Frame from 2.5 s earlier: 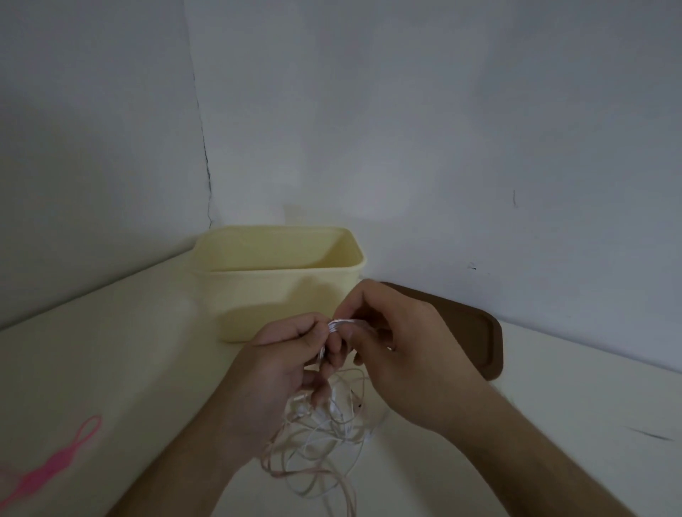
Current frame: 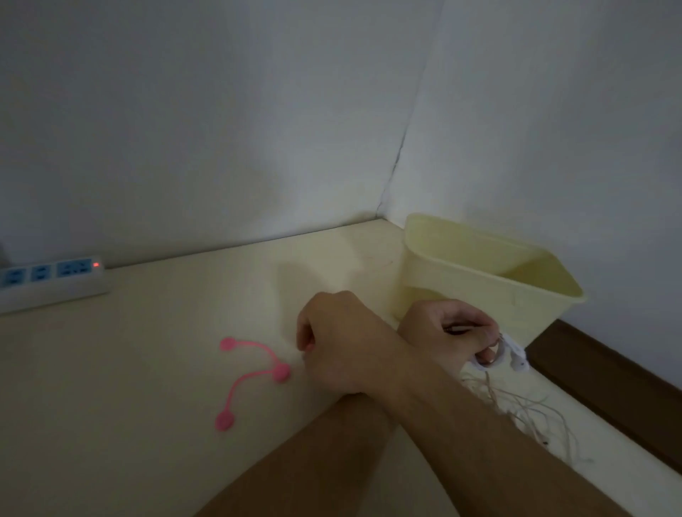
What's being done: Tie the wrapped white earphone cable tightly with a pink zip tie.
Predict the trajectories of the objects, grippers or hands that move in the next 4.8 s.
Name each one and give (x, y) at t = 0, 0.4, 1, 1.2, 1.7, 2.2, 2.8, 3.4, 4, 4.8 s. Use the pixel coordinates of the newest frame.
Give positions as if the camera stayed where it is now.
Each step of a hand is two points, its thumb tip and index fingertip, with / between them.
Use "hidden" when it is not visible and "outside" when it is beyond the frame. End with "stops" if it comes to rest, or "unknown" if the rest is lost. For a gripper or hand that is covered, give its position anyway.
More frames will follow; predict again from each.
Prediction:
white earphone cable: hidden (504, 337) (569, 367) (553, 365) (552, 368) (554, 368) (526, 355) (561, 367) (579, 365) (574, 356)
pink zip tie: (309, 346) (530, 295) (609, 333) (599, 341) (601, 354) (619, 361) (587, 369) (605, 346) (614, 344) (605, 337)
right hand: (309, 353)/(305, 341) (505, 302)/(508, 300) (576, 338)/(596, 344) (558, 344)/(584, 346) (563, 346)/(569, 354) (553, 346)/(567, 368) (592, 357)/(610, 361) (610, 328)/(614, 333) (595, 328)/(607, 331) (579, 325)/(582, 334)

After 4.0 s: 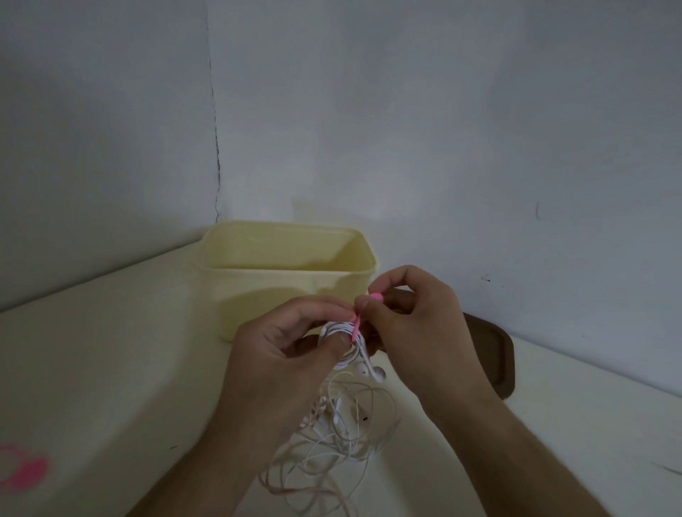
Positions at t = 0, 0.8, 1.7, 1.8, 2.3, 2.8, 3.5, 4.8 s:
white earphone cable: (343, 344) (339, 336) (327, 325) stops
pink zip tie: (360, 316) (347, 313) (341, 306) (341, 306) (332, 308) (337, 317) (324, 326) (330, 306)
left hand: (349, 342)/(353, 320) (343, 331)/(342, 309) (332, 324)/(333, 302) (331, 324)/(332, 302) (332, 320)/(328, 296) (336, 326)/(334, 305) (326, 325)/(329, 303) (326, 322)/(324, 295)
right hand: (365, 300)/(373, 300) (344, 303)/(354, 309) (335, 331)/(329, 322) (335, 327)/(331, 320) (331, 320)/(322, 314) (332, 335)/(337, 318) (319, 336)/(313, 328) (333, 303)/(342, 324)

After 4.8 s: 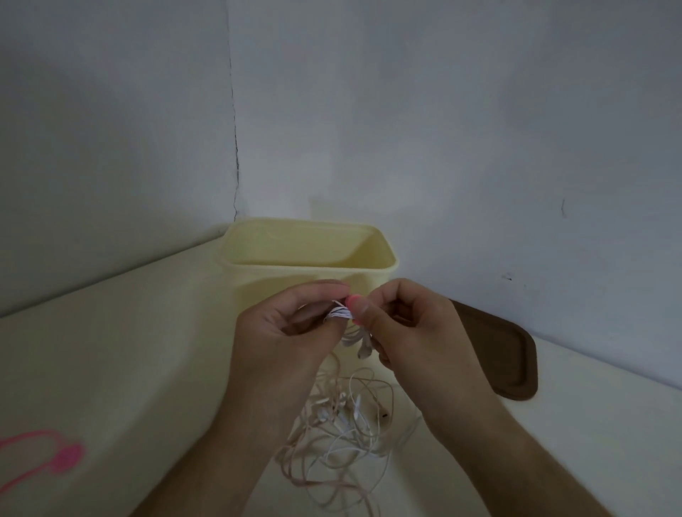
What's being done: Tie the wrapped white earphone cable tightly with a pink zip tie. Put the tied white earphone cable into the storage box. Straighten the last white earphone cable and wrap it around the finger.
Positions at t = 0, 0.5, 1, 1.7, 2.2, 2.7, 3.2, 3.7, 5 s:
white earphone cable: (347, 323) (363, 323) (368, 331) (359, 324) (376, 300) (378, 254) (350, 286) hidden hidden
pink zip tie: (353, 303) (369, 302) (378, 316) (368, 297) (399, 282) (399, 244) (353, 277) hidden hidden
white earphone cable: (350, 417) (350, 417) (350, 417) (350, 417) (350, 417) (350, 417) (350, 417) (350, 421) (381, 311)
pale pink charging cable: (314, 460) (314, 460) (314, 460) (314, 460) (314, 460) (314, 460) (314, 460) (319, 470) (350, 433)
left hand: (349, 318)/(347, 291) (359, 322)/(361, 298) (368, 329)/(367, 313) (359, 317)/(359, 308) (317, 284)/(309, 239) (290, 292)/(294, 306) (288, 292)/(298, 300) (336, 340)/(350, 336) (390, 353)/(397, 323)
right hand: (355, 300)/(364, 321) (375, 299)/(373, 302) (381, 297)/(370, 293) (365, 308)/(362, 305) (399, 292)/(399, 274) (394, 254)/(391, 243) (365, 257)/(345, 252) (430, 422)/(389, 405) (415, 309)/(400, 293)

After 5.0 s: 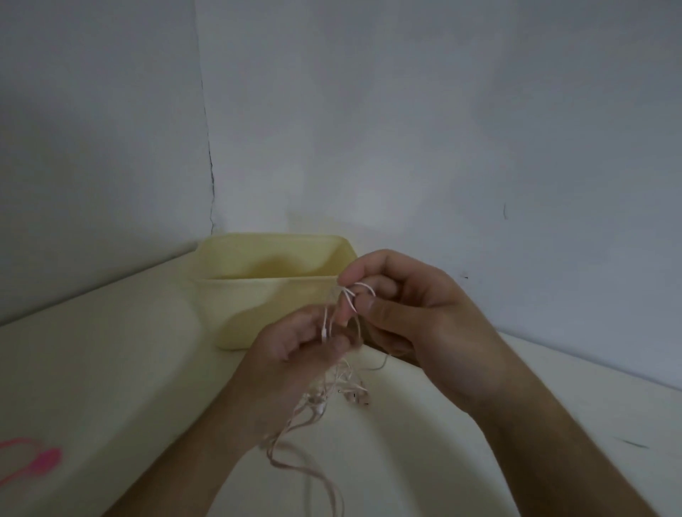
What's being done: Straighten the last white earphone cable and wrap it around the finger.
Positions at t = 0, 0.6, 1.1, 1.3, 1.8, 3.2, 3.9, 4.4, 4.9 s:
white earphone cable: (341, 309) (336, 283) (323, 299) (317, 326) (321, 350) (355, 264) (294, 339) (330, 285) (369, 307)
pale pink charging cable: (309, 416) (297, 410) stops
left hand: (347, 345)/(353, 318) (275, 296)/(284, 310) (264, 290)/(278, 302) (261, 316)/(279, 305) (263, 305)/(274, 293) (261, 292)/(273, 314) (293, 329)/(275, 343) (282, 310)/(279, 324) (248, 299)/(245, 317)
right hand: (360, 303)/(348, 290) (426, 260)/(427, 257) (450, 268)/(452, 290) (454, 289)/(454, 292) (462, 302)/(471, 309) (547, 210)/(559, 235) (265, 408)/(276, 324) (380, 278)/(370, 295) (400, 302)/(379, 313)

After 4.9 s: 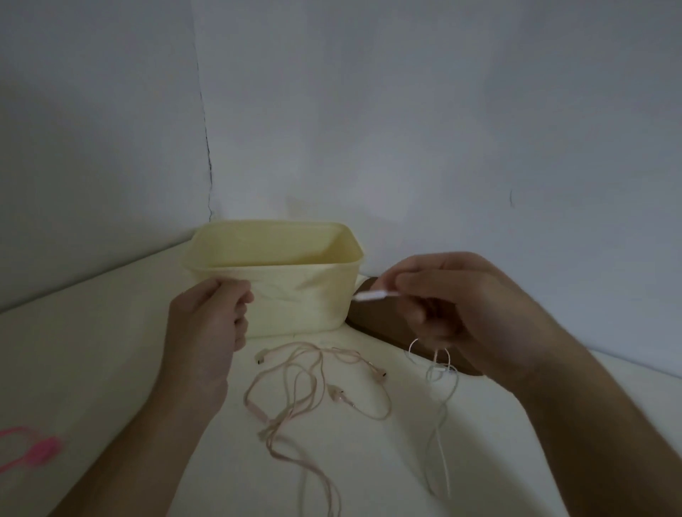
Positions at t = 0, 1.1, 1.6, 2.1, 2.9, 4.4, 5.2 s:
white earphone cable: (371, 295) (339, 289) (320, 285) (324, 311) (319, 307) (331, 312) (328, 311)
left hand: (247, 287)/(243, 306) (328, 314)/(318, 273) (297, 290)/(326, 304) (322, 313)/(348, 309) (321, 313)/(337, 307) (325, 316)/(340, 327) (330, 314)/(344, 314)
right hand: (404, 290)/(381, 301) (351, 291)/(348, 301) (356, 297)/(356, 308) (320, 337)/(331, 360) (321, 333)/(333, 356) (349, 306)/(350, 328) (335, 320)/(344, 352)

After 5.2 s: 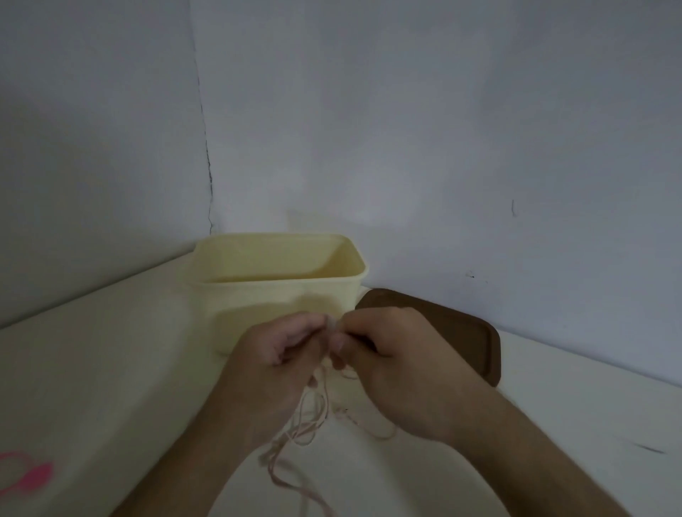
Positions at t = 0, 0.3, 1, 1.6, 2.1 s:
white earphone cable: (330, 328) (321, 334) (325, 344) (323, 342) (318, 316)
pale pink charging cable: (307, 421) (307, 421) (307, 421) (327, 426) (314, 426)
left hand: (333, 331)/(347, 331) (326, 328)/(345, 331) (322, 331)/(339, 361) (315, 329)/(329, 362) (310, 318)/(332, 305)
right hand: (338, 337)/(348, 371) (349, 320)/(354, 348) (340, 314)/(358, 337) (356, 312)/(350, 338) (329, 364)/(335, 388)

